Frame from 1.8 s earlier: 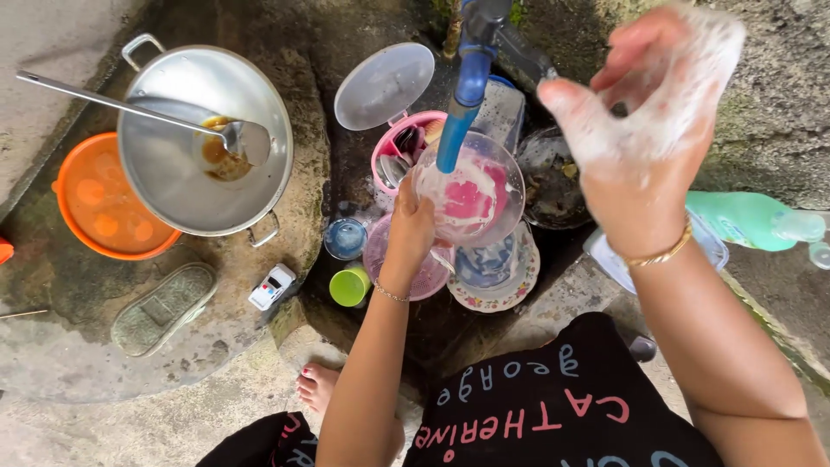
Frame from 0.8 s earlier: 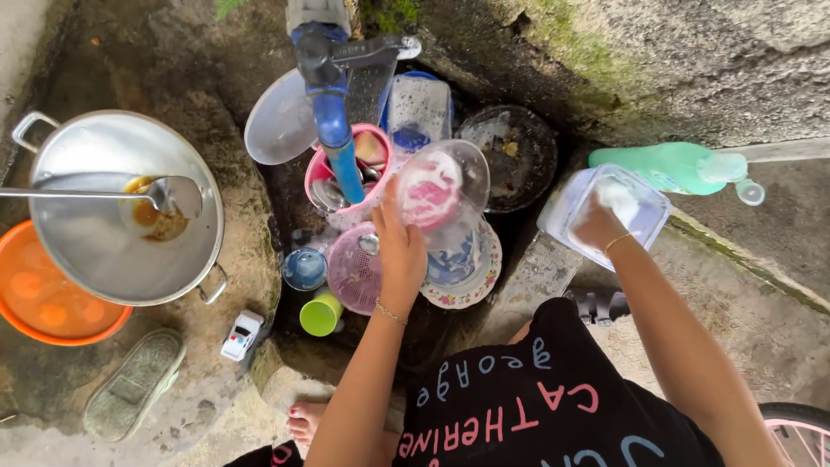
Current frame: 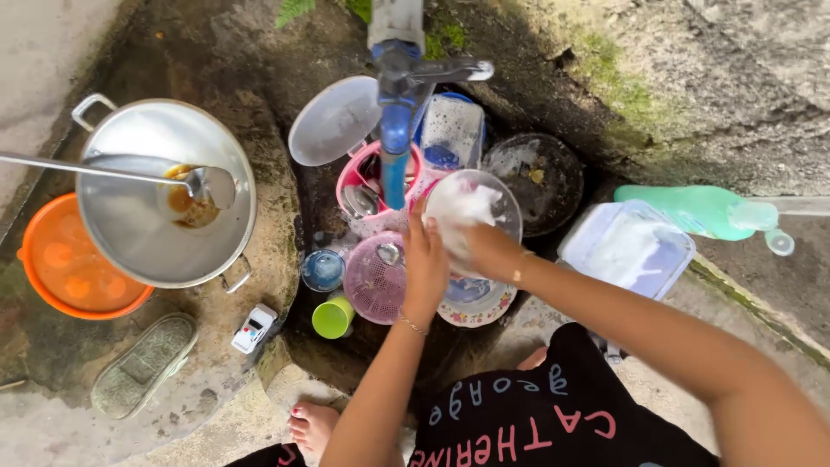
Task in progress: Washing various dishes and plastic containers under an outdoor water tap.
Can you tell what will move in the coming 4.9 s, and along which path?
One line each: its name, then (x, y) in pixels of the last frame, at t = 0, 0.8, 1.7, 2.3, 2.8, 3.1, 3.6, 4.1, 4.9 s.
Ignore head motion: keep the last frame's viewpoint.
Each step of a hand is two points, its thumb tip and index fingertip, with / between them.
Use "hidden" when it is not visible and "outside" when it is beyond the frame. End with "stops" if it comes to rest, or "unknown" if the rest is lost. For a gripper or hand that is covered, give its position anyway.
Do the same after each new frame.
clear plastic bowl: (473, 218) (462, 219) (470, 212) (469, 229) (457, 218) (461, 219) (456, 218) (455, 219) (429, 213)
soapy green and yellow sponge: (464, 223) (462, 229) (448, 208) (467, 185) (469, 194) (469, 193) (466, 224) (456, 246) (449, 221)
left hand: (435, 224)/(422, 196) (432, 217)/(425, 199) (437, 220)/(426, 215) (436, 210)/(429, 204) (435, 213)/(426, 203) (437, 212)/(425, 202) (432, 211)/(419, 197) (425, 204)/(419, 197) (408, 211)/(423, 204)
right hand: (458, 235)/(461, 207) (450, 241)/(452, 218) (464, 213)/(456, 187) (469, 204)/(459, 195) (476, 216)/(468, 195) (483, 221)/(470, 200) (466, 224)/(461, 206) (457, 280)/(450, 243) (477, 237)/(483, 223)

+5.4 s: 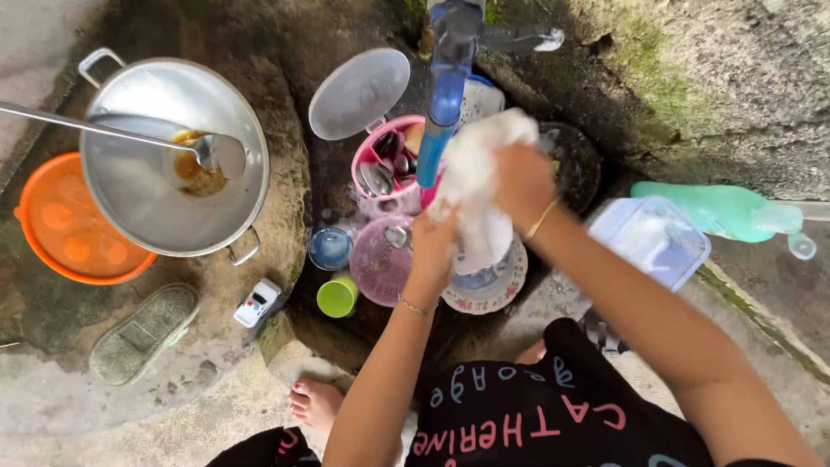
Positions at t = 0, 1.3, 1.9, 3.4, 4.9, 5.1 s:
clear plastic bowl: (477, 218) (426, 236) stops
soapy green and yellow sponge: (486, 145) (644, 260) (694, 249) (670, 263) (632, 256) (632, 256)
small metal spoon: (398, 236) (398, 236) (402, 243) hidden hidden (304, 280)
left hand: (454, 204)/(455, 201) (428, 273)/(426, 271) (416, 279)/(407, 268) (393, 249)/(386, 246) (386, 230)/(386, 225) (382, 242)/(378, 230)
right hand: (486, 188)/(472, 170) (644, 257)/(650, 260) (722, 219)/(701, 231) (646, 245)/(662, 254) (634, 48)/(621, 66) outside

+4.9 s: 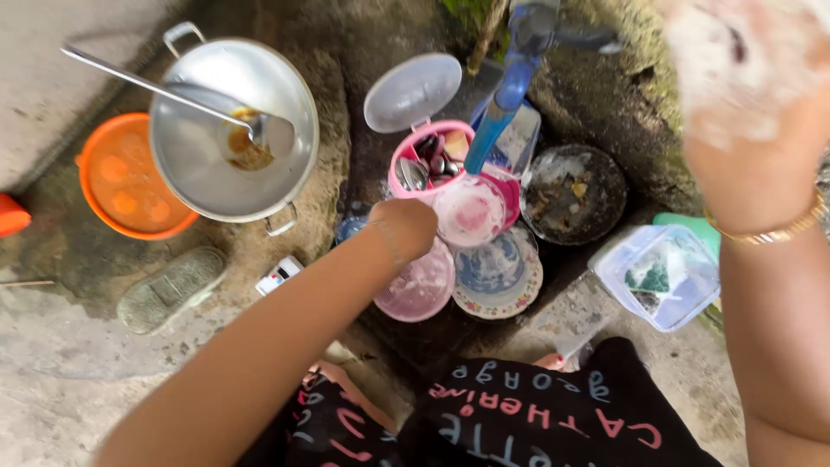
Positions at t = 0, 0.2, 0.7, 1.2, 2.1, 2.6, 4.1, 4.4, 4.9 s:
black tap lever: (584, 40) (584, 40) (543, 86) (559, 108) (570, 112) (559, 93) (540, 71) stops
small metal spoon: hidden (415, 222) (452, 211) (444, 201) (429, 183) hidden hidden hidden hidden
left hand: (417, 232)/(417, 229) (417, 239)/(414, 229) (459, 190)/(470, 179) (484, 198)/(479, 194) (427, 170)/(429, 172) (474, 173)/(484, 181) (458, 189)/(469, 195) (450, 172)/(465, 179) (375, 235)/(367, 232)
right hand: (667, 89)/(654, 103) (623, 19)/(611, 30) (584, 98)/(592, 84) (582, 114)/(589, 102) (454, 167)/(448, 182) (603, 102)/(606, 106) (469, 148)/(455, 138) (469, 150)/(453, 133) (460, 184)/(465, 192)

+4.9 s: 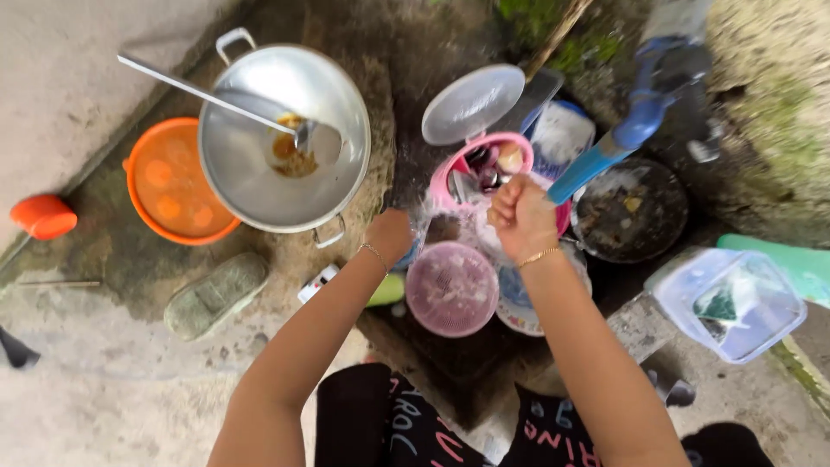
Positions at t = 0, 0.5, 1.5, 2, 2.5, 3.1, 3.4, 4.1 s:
blue drinking glass: (405, 249) (401, 239) (532, 183) (519, 176) (518, 185) (530, 184) (541, 184) (530, 185)
left hand: (414, 232)/(405, 229) (401, 271)/(398, 271) (505, 159)/(507, 172) (475, 167)/(488, 177) (470, 171)/(490, 184) (482, 163)/(492, 171) (477, 153)/(498, 170) (473, 157)/(492, 171)
right hand: (510, 187)/(516, 196) (493, 226)/(493, 214) (524, 167)/(531, 168) (478, 213)/(481, 202) (468, 221)/(481, 206) (478, 220)/(479, 203) (462, 243)/(476, 200) (470, 219)/(483, 201)

